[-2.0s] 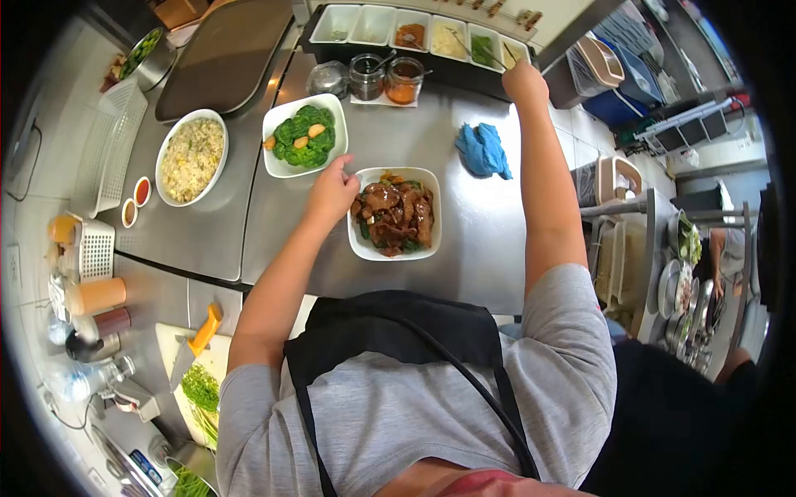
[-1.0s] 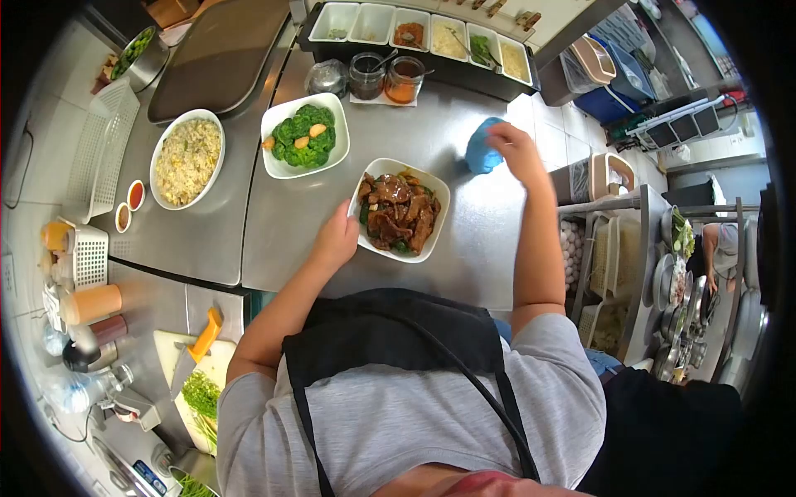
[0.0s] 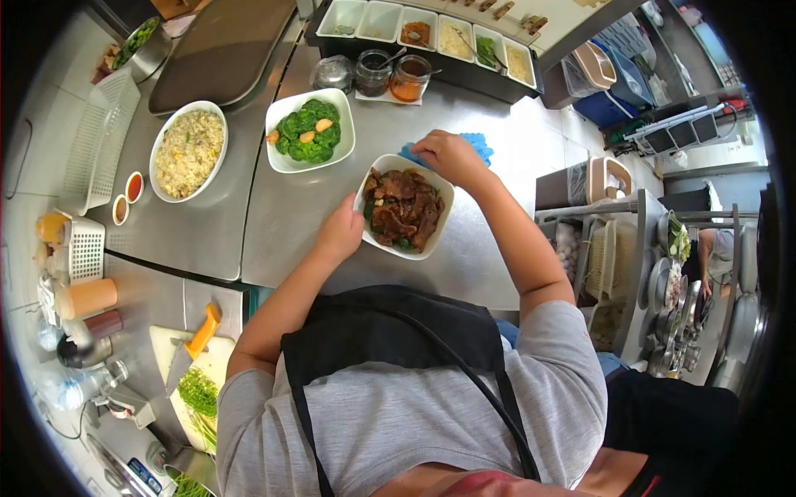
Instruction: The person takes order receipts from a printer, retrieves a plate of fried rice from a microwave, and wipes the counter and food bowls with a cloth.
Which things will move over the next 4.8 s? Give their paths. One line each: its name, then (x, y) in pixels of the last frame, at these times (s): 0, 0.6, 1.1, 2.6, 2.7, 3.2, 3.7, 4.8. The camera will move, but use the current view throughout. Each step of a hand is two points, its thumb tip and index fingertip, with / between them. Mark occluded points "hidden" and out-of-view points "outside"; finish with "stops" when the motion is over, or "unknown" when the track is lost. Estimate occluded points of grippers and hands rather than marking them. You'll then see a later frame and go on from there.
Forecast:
square white bowl of stir-fried beef: (404, 207) (400, 205) (413, 223) (409, 240) (403, 234) (400, 219) (403, 216) (408, 216)
blue cleaning cloth: (470, 148) (445, 162) (479, 163) (483, 185) (485, 177) (472, 152) (473, 152) (474, 168)
left hand: (356, 213)/(353, 192) (350, 210)/(347, 191) (367, 231)/(368, 217) (372, 265)/(363, 232) (359, 241)/(350, 216) (368, 172)/(363, 176) (370, 173)/(363, 176) (364, 179)/(361, 183)
right hand: (422, 156)/(415, 153) (442, 164)/(433, 162) (459, 198)/(448, 199) (512, 193)/(511, 188) (514, 176)/(515, 177) (443, 177)/(439, 174) (449, 178)/(443, 182) (455, 209)/(450, 208)

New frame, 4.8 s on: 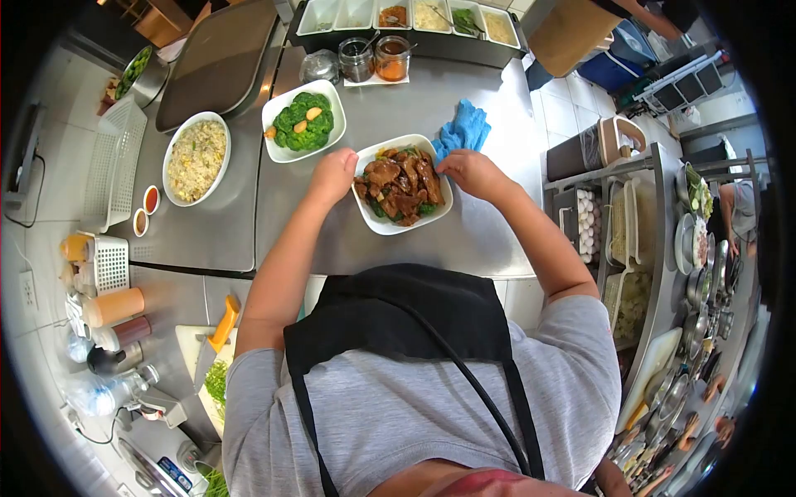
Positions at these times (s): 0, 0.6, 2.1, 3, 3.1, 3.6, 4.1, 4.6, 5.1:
square white bowl of stir-fried beef: (402, 184) (400, 186) (405, 197) (405, 197) (405, 197) (404, 195) (405, 191) (403, 189) (379, 190)
blue cleaning cloth: (463, 130) (463, 144) (482, 164) (463, 150) (464, 147) (464, 148) (479, 169) (463, 196) (435, 230)
left hand: (355, 155)/(353, 160) (350, 181)/(356, 177) (366, 222)/(368, 222) (353, 185)/(362, 188) (352, 186)/(361, 187) (352, 187)/(361, 190) (353, 203)/(360, 197) (365, 222)/(363, 191) (329, 240)/(324, 204)
right hand: (448, 171)/(443, 171) (470, 175)/(462, 172) (510, 176)/(507, 170) (454, 178)/(448, 177) (448, 181)/(443, 180) (453, 188)/(444, 187) (505, 175)/(501, 173) (457, 176)/(451, 163) (404, 183)/(386, 190)

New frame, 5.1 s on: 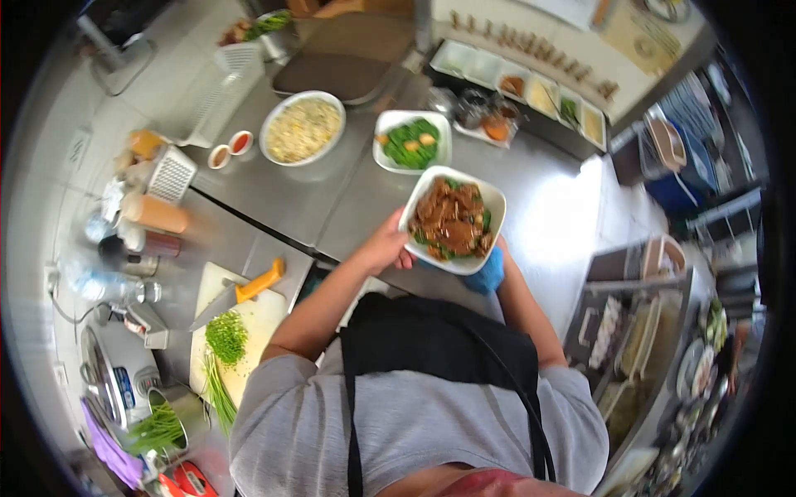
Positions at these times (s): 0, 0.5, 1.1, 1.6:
square white bowl of stir-fried beef: (453, 220) (413, 217) (417, 210) (417, 210)
blue cleaning cloth: (483, 273) (529, 194) stops
left hand: (407, 237)/(412, 208) (361, 239)/(357, 222) (68, 80)/(74, 77) unknown
right hand: (479, 219)/(462, 220) (525, 182)/(531, 170) (404, 31)/(401, 18) (344, 16)/(342, 7)

